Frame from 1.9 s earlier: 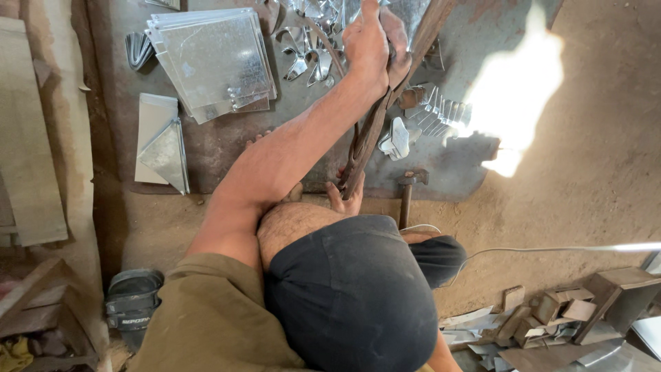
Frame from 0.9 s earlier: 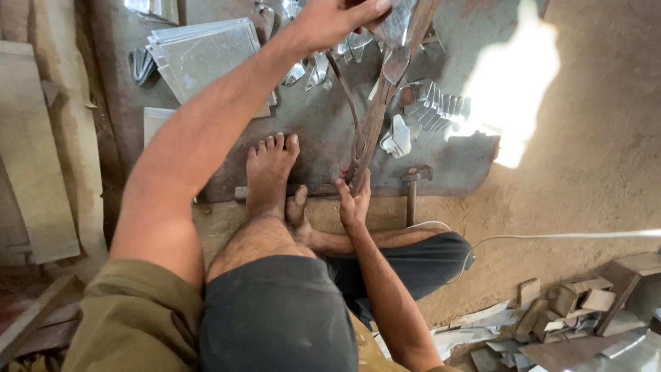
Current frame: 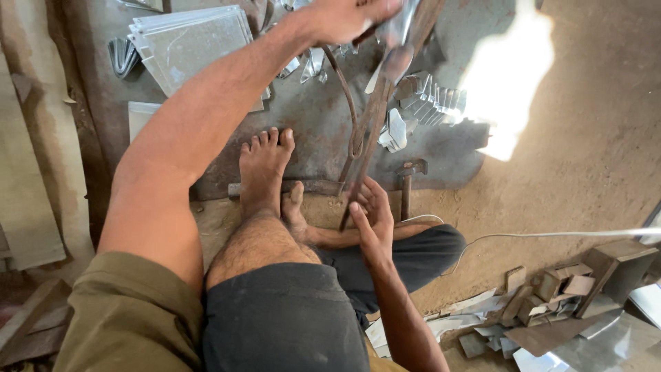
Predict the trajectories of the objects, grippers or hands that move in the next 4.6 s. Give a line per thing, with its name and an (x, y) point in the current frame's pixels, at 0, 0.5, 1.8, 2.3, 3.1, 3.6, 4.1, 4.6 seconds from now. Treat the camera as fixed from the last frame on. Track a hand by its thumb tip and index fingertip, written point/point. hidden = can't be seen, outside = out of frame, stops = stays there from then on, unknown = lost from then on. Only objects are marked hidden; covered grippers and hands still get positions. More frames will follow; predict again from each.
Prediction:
large rusty metal shears: (379, 100) (379, 108) (373, 92) (384, 86) (384, 86) (379, 93) (372, 91) (385, 51)
small rounded sheet-metal piece: (397, 54) (392, 67) (375, 65) (340, 136) (404, 96) (406, 88) stops
left hand: (395, 8)/(378, 35) (392, 24)/(382, 52) (364, 27)/(355, 56) (312, 91)/(324, 107) (293, 150)/(289, 145) (204, 77)/(216, 85) (212, 104)/(187, 13) (190, 185)/(174, 166)
right hand: (352, 207)/(364, 178) (334, 193)/(353, 169) (331, 159)/(344, 146) (344, 159)/(352, 139) (405, 97)/(411, 94) (350, 154)/(365, 138) (339, 141)/(356, 132) (334, 123)/(342, 112)

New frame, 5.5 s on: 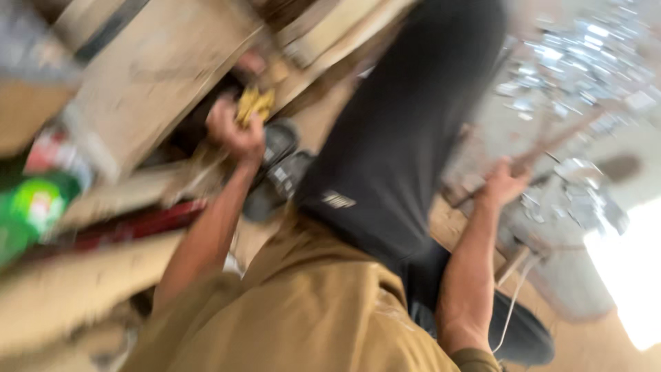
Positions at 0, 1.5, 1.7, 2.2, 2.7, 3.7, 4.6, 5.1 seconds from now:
large rusty metal shears: (563, 134) (547, 153) stops
square galvanized metal sheet: (476, 50) (476, 50) (482, 49) (501, 91) (492, 109) (490, 110) (503, 103) (532, 90)
yellow cloth rag: (254, 104) (440, 51) (439, 56) (457, 39) (487, 45) outside (472, 89) (495, 82)
left hand: (252, 104)/(233, 95) (439, 57)/(437, 42) (439, 55)/(436, 44) (460, 14)/(462, 26) (499, 10)/(498, 2) outside (492, 86)/(490, 83) (508, 77)/(514, 52)
right hand: (506, 153)/(520, 154) (470, 85)/(507, 77) (476, 73)/(507, 68) (501, 122)/(494, 118) (493, 139)/(484, 135) (489, 139)/(480, 136) (505, 134)/(499, 127) (538, 122)/(530, 120)

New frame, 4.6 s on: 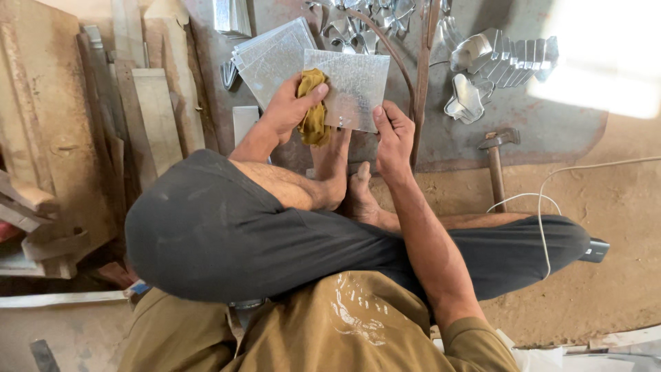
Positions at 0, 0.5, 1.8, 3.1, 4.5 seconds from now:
large rusty metal shears: (422, 74) (422, 74) (433, 83) (430, 85) (431, 93)
square galvanized metal sheet: (347, 90) (354, 67) outside outside (403, 20)
yellow cloth rag: (313, 106) (321, 88) (388, 29) (384, 27) (373, 48)
left hand: (324, 84)/(321, 74) (325, 69)/(307, 38) outside outside (377, 11)/(366, 12)
right hand: (376, 108)/(367, 105) (387, 84)/(379, 86) (398, 185)/(398, 177) (402, 170)/(424, 141) (402, 167)/(426, 142)

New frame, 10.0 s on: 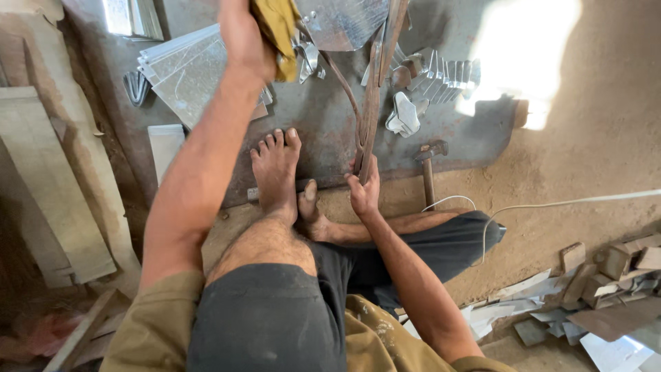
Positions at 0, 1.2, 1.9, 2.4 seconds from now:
large rusty metal shears: (373, 91) (375, 109) (380, 115) (380, 108)
square galvanized metal sheet: (343, 19) (357, 53) (347, 63) (352, 59)
yellow cloth rag: (277, 31) (334, 92) (339, 112) (326, 100)
left hand: outside (334, 45)/(318, 34) (335, 60)/(311, 38) (332, 41)/(312, 31)
right hand: (348, 175)/(355, 152) (351, 191)/(364, 163) (366, 214)/(353, 196) (388, 214)/(355, 192)

